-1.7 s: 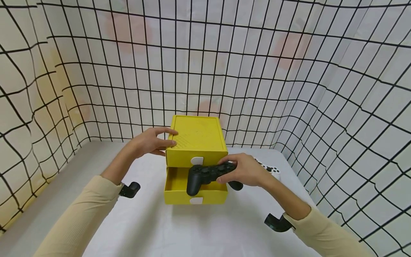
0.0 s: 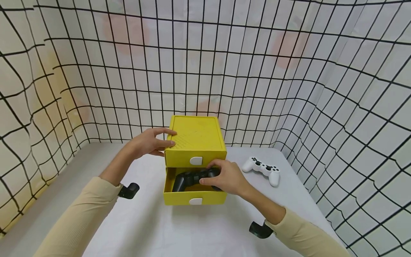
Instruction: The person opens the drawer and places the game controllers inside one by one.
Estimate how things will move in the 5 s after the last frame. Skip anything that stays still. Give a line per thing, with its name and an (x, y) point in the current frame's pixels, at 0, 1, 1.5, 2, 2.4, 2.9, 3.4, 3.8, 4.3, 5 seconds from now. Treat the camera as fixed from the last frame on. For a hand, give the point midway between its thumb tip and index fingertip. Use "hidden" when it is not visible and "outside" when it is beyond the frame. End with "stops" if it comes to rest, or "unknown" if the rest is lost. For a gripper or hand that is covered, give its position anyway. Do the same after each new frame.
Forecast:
yellow drawer with white handle: (195, 198) (195, 198) (195, 198) (195, 198) (195, 198) (195, 198) (195, 198) (195, 197) (195, 191) (195, 180)
right hand: (207, 175) (207, 179) (208, 180) (210, 182) (213, 177) (225, 179) (224, 179) (222, 179) (222, 175) (222, 171)

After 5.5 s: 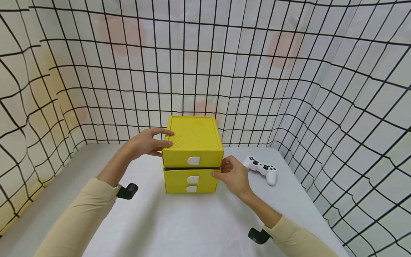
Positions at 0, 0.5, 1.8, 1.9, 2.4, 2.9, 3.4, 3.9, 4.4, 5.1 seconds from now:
yellow drawer with white handle: (191, 189) (191, 189) (191, 189) (191, 189) (191, 189) (191, 189) (190, 187) (190, 187) (190, 189) (191, 205)
right hand: (218, 169) (218, 167) (220, 168) (221, 170) (214, 184) (202, 189) (197, 188) (198, 188) (199, 189) (201, 207)

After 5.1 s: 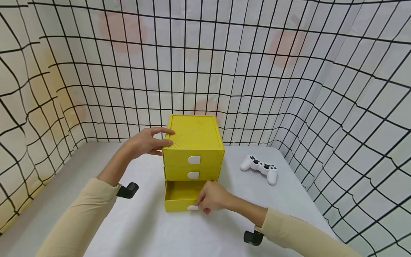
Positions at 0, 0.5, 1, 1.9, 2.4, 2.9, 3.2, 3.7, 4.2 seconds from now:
right hand: (201, 207) (202, 214) (201, 212) (236, 169) (254, 158) (267, 159) (271, 160) (272, 161) (269, 164)

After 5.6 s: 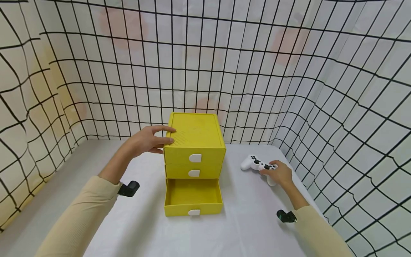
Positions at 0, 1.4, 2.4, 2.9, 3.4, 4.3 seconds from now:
white game controller: (260, 166) (250, 173) (215, 186) (201, 186) (196, 188) (194, 190)
right hand: (269, 167) (256, 173) (224, 185) (210, 186) (204, 188) (202, 189)

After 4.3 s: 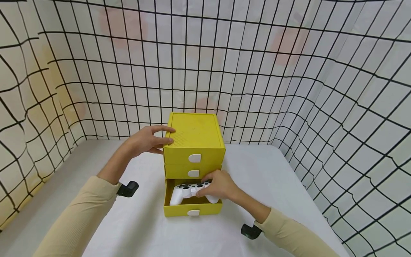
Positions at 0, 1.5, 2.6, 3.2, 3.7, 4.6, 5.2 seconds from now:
yellow drawer with white handle: (193, 210) (193, 210) (192, 210) (193, 207) (193, 197) (192, 187) (192, 185)
right hand: (202, 189) (203, 195) (220, 192) (219, 190) (218, 186) (217, 180) (217, 179)

